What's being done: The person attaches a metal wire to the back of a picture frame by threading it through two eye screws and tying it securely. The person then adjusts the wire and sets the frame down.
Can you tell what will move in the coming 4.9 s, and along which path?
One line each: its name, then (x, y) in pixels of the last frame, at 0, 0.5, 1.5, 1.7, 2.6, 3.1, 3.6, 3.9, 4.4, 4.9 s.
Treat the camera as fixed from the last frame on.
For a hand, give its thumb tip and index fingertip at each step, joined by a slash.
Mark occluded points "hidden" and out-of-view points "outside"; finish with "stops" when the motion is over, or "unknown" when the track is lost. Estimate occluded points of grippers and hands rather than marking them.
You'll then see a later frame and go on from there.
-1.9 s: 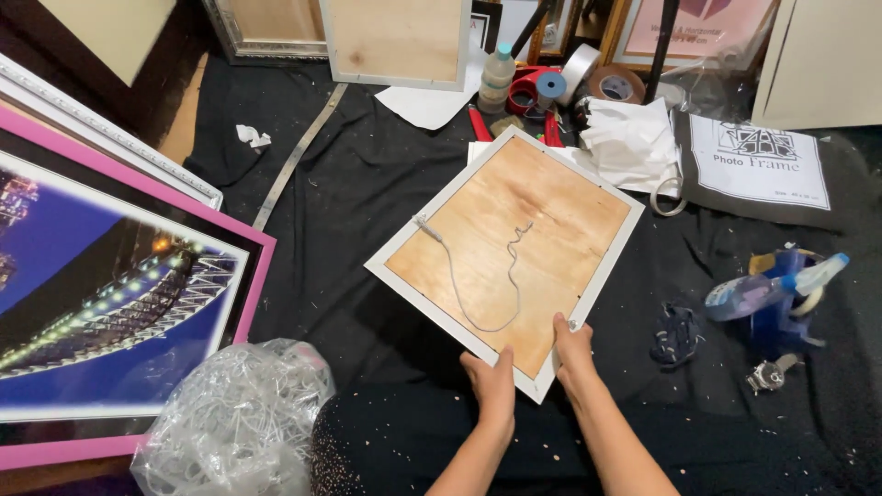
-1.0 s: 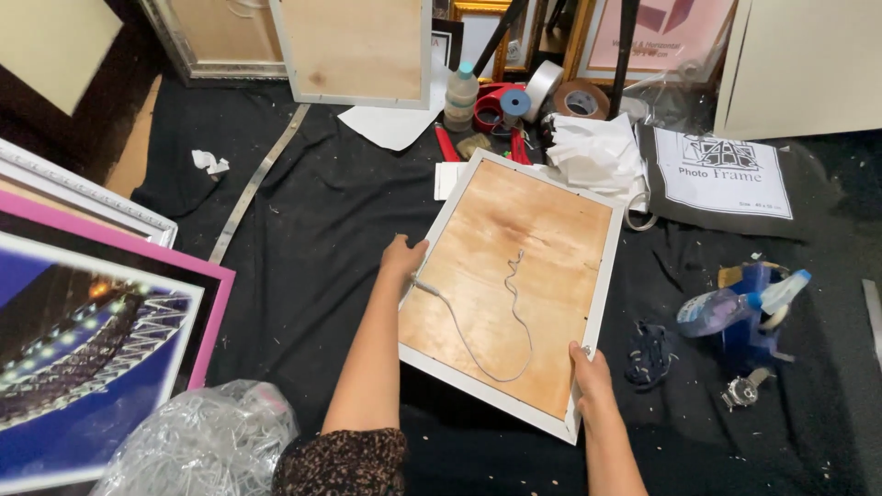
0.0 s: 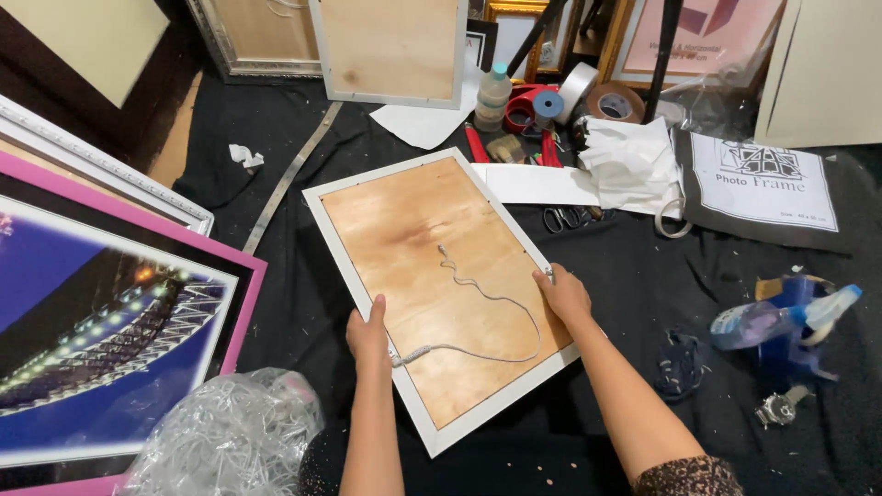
white picture frame with plywood back: (444, 287) (440, 293) (481, 290) (481, 294) (486, 288) stops
silver metal hanging wire: (531, 320) (528, 317) (572, 279) stops
left hand: (382, 294)/(357, 308) (386, 308)/(363, 325) (483, 369)/(469, 375) (488, 386)/(471, 382) (520, 374)/(519, 374) (521, 377)/(523, 372) (524, 379)/(520, 376) (521, 370)/(517, 370) (516, 366)/(511, 366) (528, 377)/(522, 375)
right hand: (535, 270)/(551, 268) (531, 283)/(543, 270) (570, 361)/(587, 345) (569, 370)/(581, 348) (531, 365)/(528, 362) (525, 359)/(528, 365) (529, 363)/(524, 360) (529, 363)/(522, 360) (530, 362)/(525, 363) (528, 359)/(530, 363)

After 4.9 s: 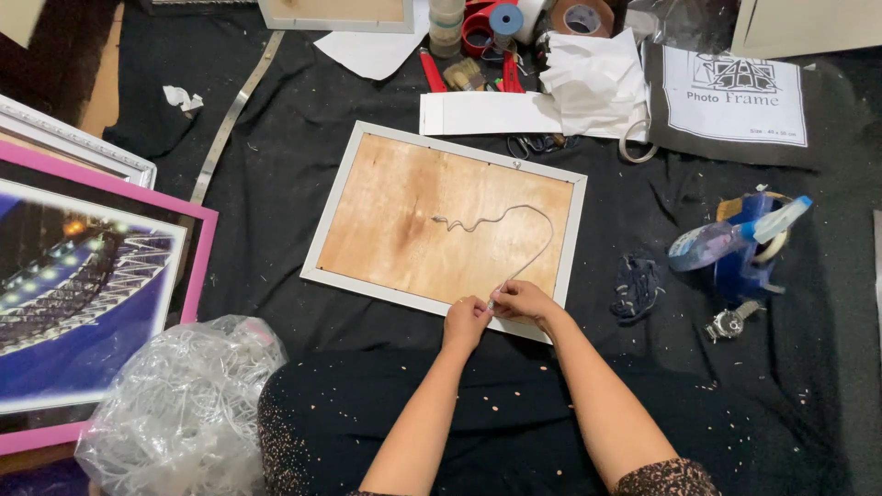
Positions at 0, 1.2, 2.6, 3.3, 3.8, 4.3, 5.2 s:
left hand: (491, 313)/(485, 311) (487, 310)/(483, 309) (495, 314)/(484, 314) (486, 312)/(484, 307) (481, 301)/(481, 293) (488, 317)/(483, 310) (457, 292)/(458, 292)

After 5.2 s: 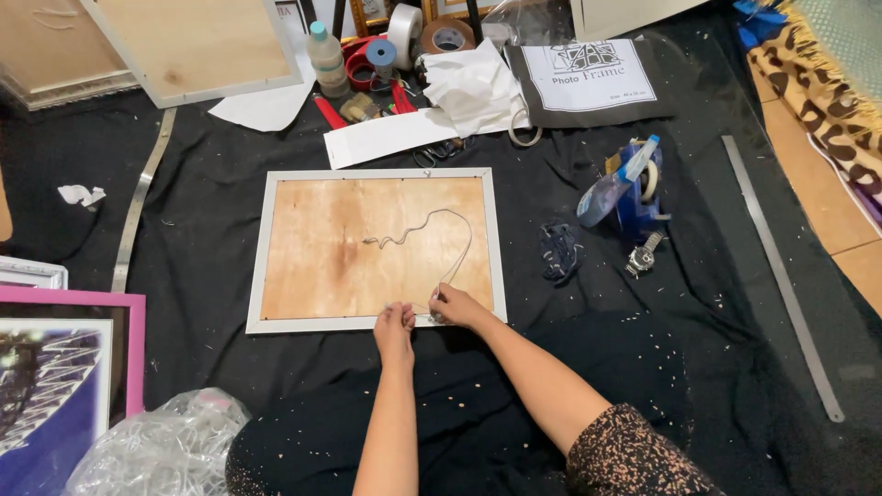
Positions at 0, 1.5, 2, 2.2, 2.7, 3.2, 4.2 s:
left hand: (399, 302)/(401, 302) (433, 315)/(428, 308) (428, 308)/(430, 308) (430, 309)/(430, 307) (441, 318)/(433, 306) (439, 317)/(430, 308) (429, 310)/(425, 309)
right hand: (428, 301)/(432, 301) (438, 318)/(446, 315) (436, 307)/(436, 306) (431, 303)/(429, 298) (440, 301)/(442, 301) (431, 291)/(432, 292) (432, 312)/(427, 302)

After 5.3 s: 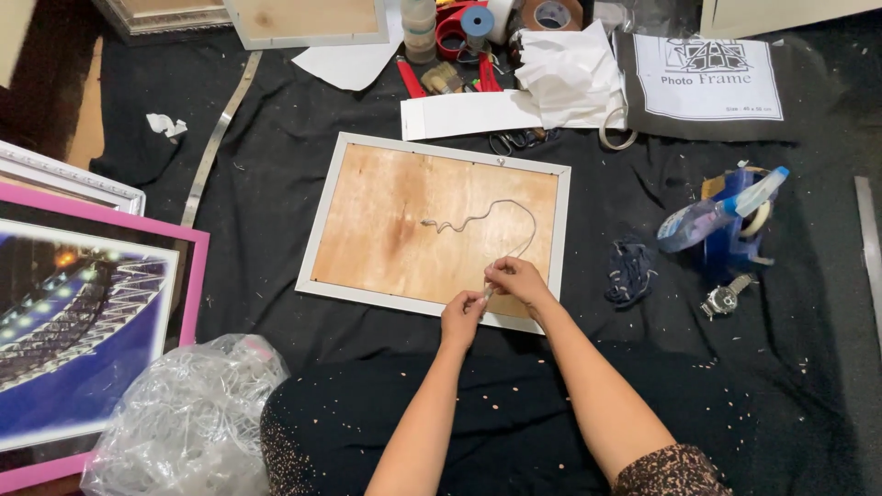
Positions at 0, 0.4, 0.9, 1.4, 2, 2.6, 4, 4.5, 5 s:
silver metal hanging wire: (532, 216) (534, 220) (531, 222) (531, 222) (533, 221) (534, 219) (533, 245) (537, 241) (536, 237)
left hand: (483, 299)/(484, 297) (480, 298)/(483, 298) (482, 299)/(482, 299) (483, 298)/(480, 298) (491, 308)/(486, 301) (486, 303)/(484, 299) (488, 312)/(485, 310) (496, 315)/(488, 308) (488, 316)/(484, 308)
right hand: (484, 270)/(489, 270) (497, 293)/(495, 296) (484, 294)/(481, 291) (485, 299)/(477, 294) (492, 294)/(493, 296) (491, 269)/(497, 265) (476, 306)/(480, 299) (490, 297)/(491, 295) (491, 285)/(497, 280)

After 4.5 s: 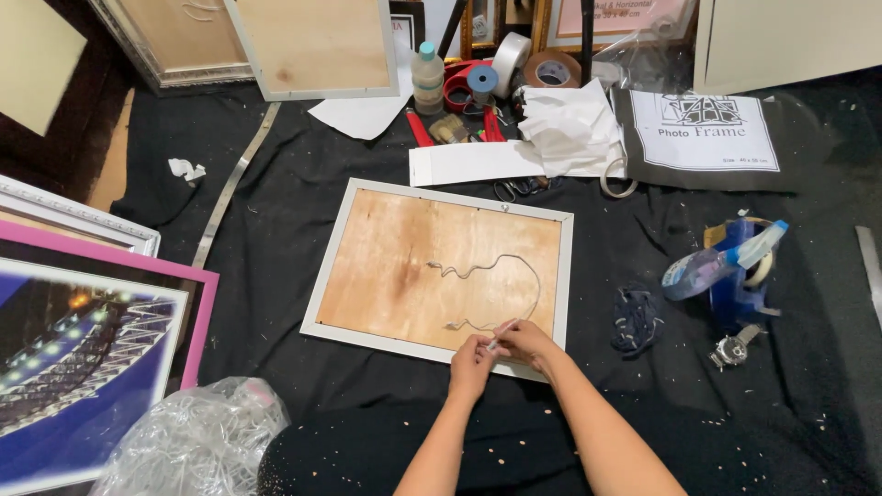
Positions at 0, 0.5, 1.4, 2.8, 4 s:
left hand: (496, 352)/(489, 345) (489, 353)/(484, 345) (477, 338)/(467, 338) (482, 336)/(471, 328) (484, 338)/(482, 334)
right hand: (491, 334)/(492, 332) (491, 323)/(497, 318) (499, 310)/(501, 308) (490, 331)/(493, 331) (489, 328)/(493, 331)

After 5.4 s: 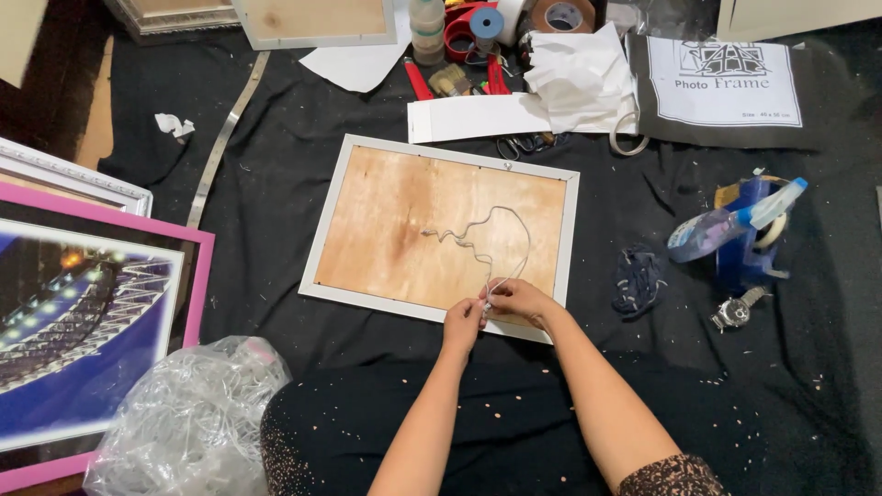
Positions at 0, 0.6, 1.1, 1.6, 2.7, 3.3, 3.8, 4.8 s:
left hand: (481, 302)/(486, 304) (477, 303)/(474, 302) (490, 306)/(487, 303) (483, 302)/(487, 304) (498, 308)/(492, 303) (484, 304)/(482, 300) stops
right hand: (481, 300)/(477, 294) (493, 292)/(497, 293) (505, 251)/(505, 249) (490, 299)/(485, 292) (501, 292)/(502, 293) (506, 258)/(506, 263) (514, 270)/(516, 271) (487, 295)/(487, 290)

